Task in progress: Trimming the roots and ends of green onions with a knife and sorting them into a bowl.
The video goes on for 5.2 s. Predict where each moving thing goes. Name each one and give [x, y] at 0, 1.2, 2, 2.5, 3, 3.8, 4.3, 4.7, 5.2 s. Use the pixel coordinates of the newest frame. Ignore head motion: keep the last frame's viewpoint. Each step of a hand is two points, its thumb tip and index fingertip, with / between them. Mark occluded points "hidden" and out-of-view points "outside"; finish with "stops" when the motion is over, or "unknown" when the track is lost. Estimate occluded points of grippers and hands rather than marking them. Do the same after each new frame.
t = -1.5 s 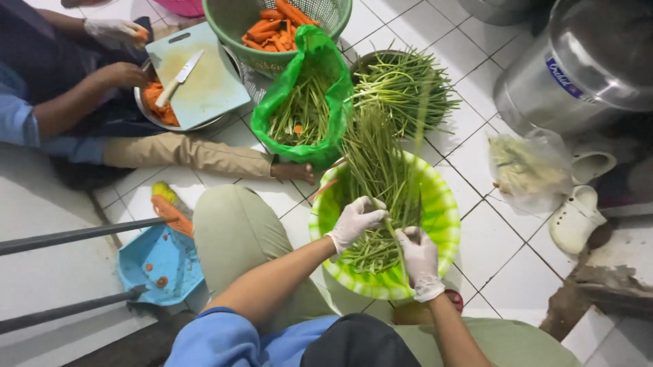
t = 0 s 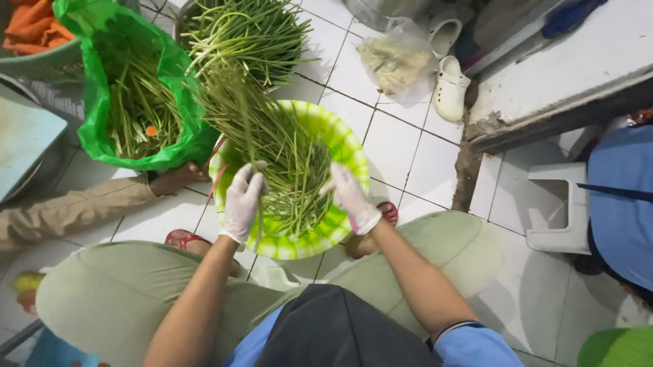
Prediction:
pink-handled knife: [344, 202] [338, 187] [362, 163] [350, 190] [326, 188] [335, 176] stops
green onion stalk: [257, 189] [275, 182] [288, 203] [173, 168] outside hidden hidden hidden hidden
left hand: [261, 176]/[262, 164] [269, 202]/[277, 204] [277, 214]/[280, 214] [170, 150]/[180, 157] [175, 17]/[188, 13] [228, 164]/[226, 158] [286, 179]/[279, 183] [310, 201]/[296, 196] [312, 225]/[306, 207]
right hand: [334, 165]/[329, 168] [330, 178]/[316, 157] [362, 155]/[353, 130] [338, 177]/[342, 189] [312, 188]/[332, 177] [322, 177]/[326, 182] [326, 180]/[335, 182] stops

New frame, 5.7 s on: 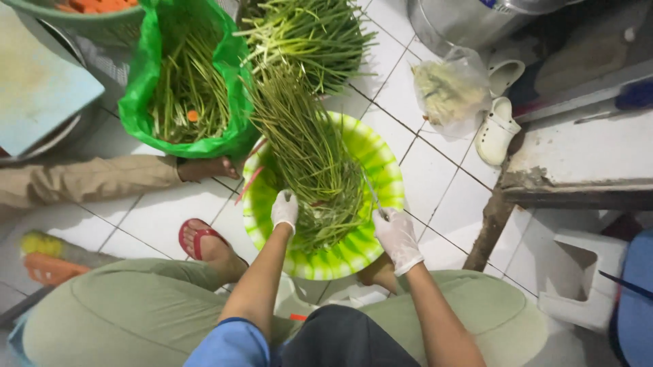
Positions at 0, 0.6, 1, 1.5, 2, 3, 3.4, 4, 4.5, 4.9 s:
pink-handled knife: [380, 208] [366, 209] [362, 218] [343, 230] [398, 211] [372, 223] [399, 211] [371, 232] [376, 214] [381, 207]
green onion stalk: hidden hidden [281, 189] [313, 218] [318, 193] [312, 173] [352, 157] [324, 171] [334, 163] [348, 188]
left hand: [293, 196]/[291, 194] [285, 186]/[281, 185] [286, 208]/[286, 204] [320, 246]/[325, 243] [321, 185]/[326, 183] [331, 192]/[339, 175] [316, 242]/[324, 201] [331, 187]/[342, 174] [327, 193]/[329, 188] [336, 210]/[338, 203]
right hand: [375, 212]/[377, 214] [354, 208]/[357, 215] [345, 218]/[352, 224] [316, 244]/[318, 229] [376, 205]/[380, 208] [343, 223]/[345, 212] [371, 208]/[375, 203] [351, 228]/[347, 228] [385, 205]/[371, 183] [374, 200]/[378, 177]

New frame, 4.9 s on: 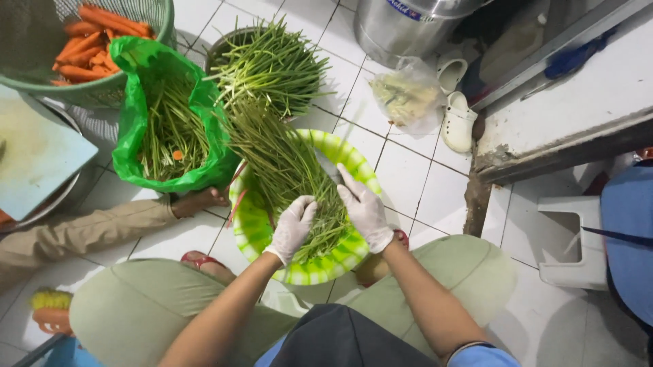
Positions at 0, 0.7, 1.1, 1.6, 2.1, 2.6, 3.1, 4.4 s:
pink-handled knife: [349, 191] [369, 200] [380, 199] [344, 197] [375, 176] [374, 193] [376, 188] [364, 196]
green onion stalk: [321, 183] [330, 192] [314, 210] [316, 208] [325, 204] [271, 130] hidden hidden
left hand: [314, 205]/[316, 200] [302, 221]/[304, 215] [304, 226]/[303, 222] [307, 218]/[310, 213] [312, 221]/[314, 218] [267, 149]/[266, 134] [246, 132]/[244, 125] [333, 265]/[331, 263]
right hand: [342, 186]/[341, 166] [363, 185]/[362, 169] [364, 180]/[369, 185] [316, 202]/[324, 193] [350, 176]/[358, 172] [355, 193]/[356, 200] [360, 186]/[359, 192] [352, 200]/[347, 202]

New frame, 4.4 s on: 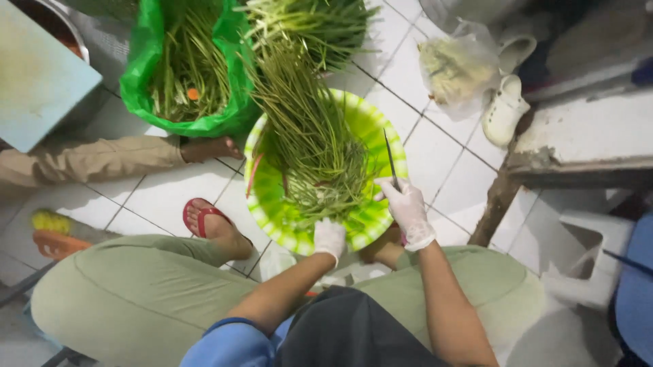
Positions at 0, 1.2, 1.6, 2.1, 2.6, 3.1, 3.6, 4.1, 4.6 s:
pink-handled knife: [396, 183] [394, 185] [377, 186] [370, 201] [385, 150] [380, 169] [459, 177] [376, 201] [369, 186]
green onion stalk: hidden hidden [273, 155] [330, 169] [340, 170] [346, 168] [309, 164] [325, 147] [315, 145]
left hand: [338, 237]/[336, 234] [289, 166]/[281, 167] [273, 178]/[275, 179] [325, 197]/[323, 192] [325, 191]/[322, 183] [325, 190]/[323, 184] [311, 172]/[311, 164] [331, 159]/[337, 157] [326, 154]/[325, 149]
right hand: [381, 185]/[375, 185] [379, 182]/[376, 189] [364, 183]/[369, 187] [338, 193]/[340, 182] [352, 159]/[356, 155] [343, 172]/[352, 167] [421, 179]/[418, 180] [344, 202]/[350, 182] [337, 187]/[344, 178]

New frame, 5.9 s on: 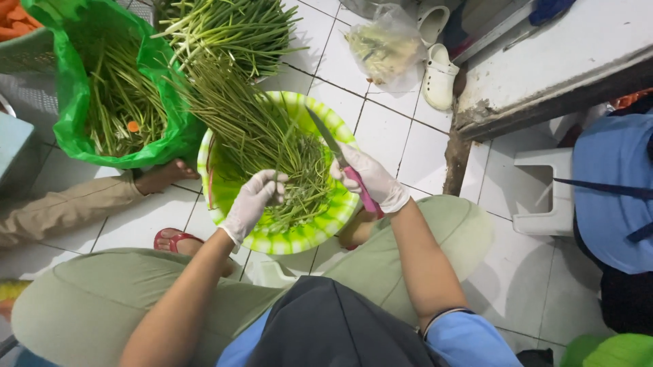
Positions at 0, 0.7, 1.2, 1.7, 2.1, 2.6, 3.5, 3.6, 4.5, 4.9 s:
pink-handled knife: [344, 165] [353, 160] [333, 179] [333, 178] [341, 170] [317, 160] [314, 140] [309, 144] [328, 146] [333, 167]
green onion stalk: [273, 173] [257, 161] hidden hidden hidden hidden hidden hidden hidden hidden
green onion stalk: hidden hidden hidden hidden [256, 163] [252, 148] [251, 131] [247, 133] [244, 135] [201, 124]
left hand: [275, 182]/[284, 175] [266, 177]/[277, 166] [235, 72]/[227, 74] [282, 155]/[275, 164] [270, 163]/[264, 172] [255, 142]/[248, 149] [260, 136]/[265, 139] [258, 133]/[260, 130] [265, 132]/[268, 132] [209, 118]/[214, 116]
right hand: [342, 146]/[323, 145] [343, 156]/[344, 153] [321, 172]/[328, 177] [326, 178]/[331, 187] [332, 168]/[337, 178] [304, 171]/[309, 153] [292, 145]/[294, 142] [286, 151]/[289, 146] [308, 136]/[308, 135] [315, 168]/[319, 167]

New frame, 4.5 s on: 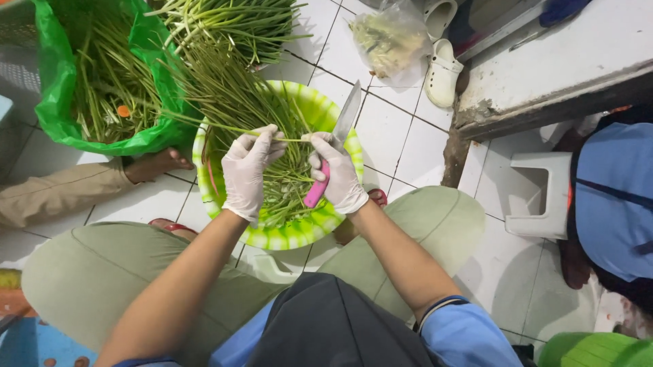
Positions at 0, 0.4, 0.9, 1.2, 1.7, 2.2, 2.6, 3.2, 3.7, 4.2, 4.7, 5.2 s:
pink-handled knife: [333, 146] [334, 165] [339, 161] [313, 184] [308, 177] [337, 147] [336, 133] [330, 182] [345, 176] [331, 178] [309, 182] [319, 173]
green onion stalk: [245, 131] [199, 118] [232, 145] [225, 145] [223, 143] [251, 166] [259, 179] hidden hidden hidden hidden hidden
green onion stalk: hidden hidden hidden hidden hidden hidden hidden hidden hidden [265, 174] [237, 176] [260, 176]
left hand: [268, 129]/[271, 128] [208, 112]/[213, 109] [247, 144]/[253, 137] [243, 146]/[247, 138] [243, 147]/[245, 137] [275, 175]/[278, 166] [284, 192]/[283, 186] [209, 41]/[209, 48] [287, 176]/[278, 185] [284, 182]/[281, 187] [258, 178]/[261, 180] [274, 187]/[266, 196]
right hand: [312, 135]/[312, 134] [316, 166]/[320, 164] [323, 159]/[315, 156] [309, 163]/[299, 147] [295, 164]/[283, 151] [342, 142]/[325, 116] [333, 139]/[333, 117] [322, 181]/[320, 178] [330, 174]/[341, 183] [320, 185]/[316, 175] [288, 195]/[289, 182] [298, 186]/[300, 181]

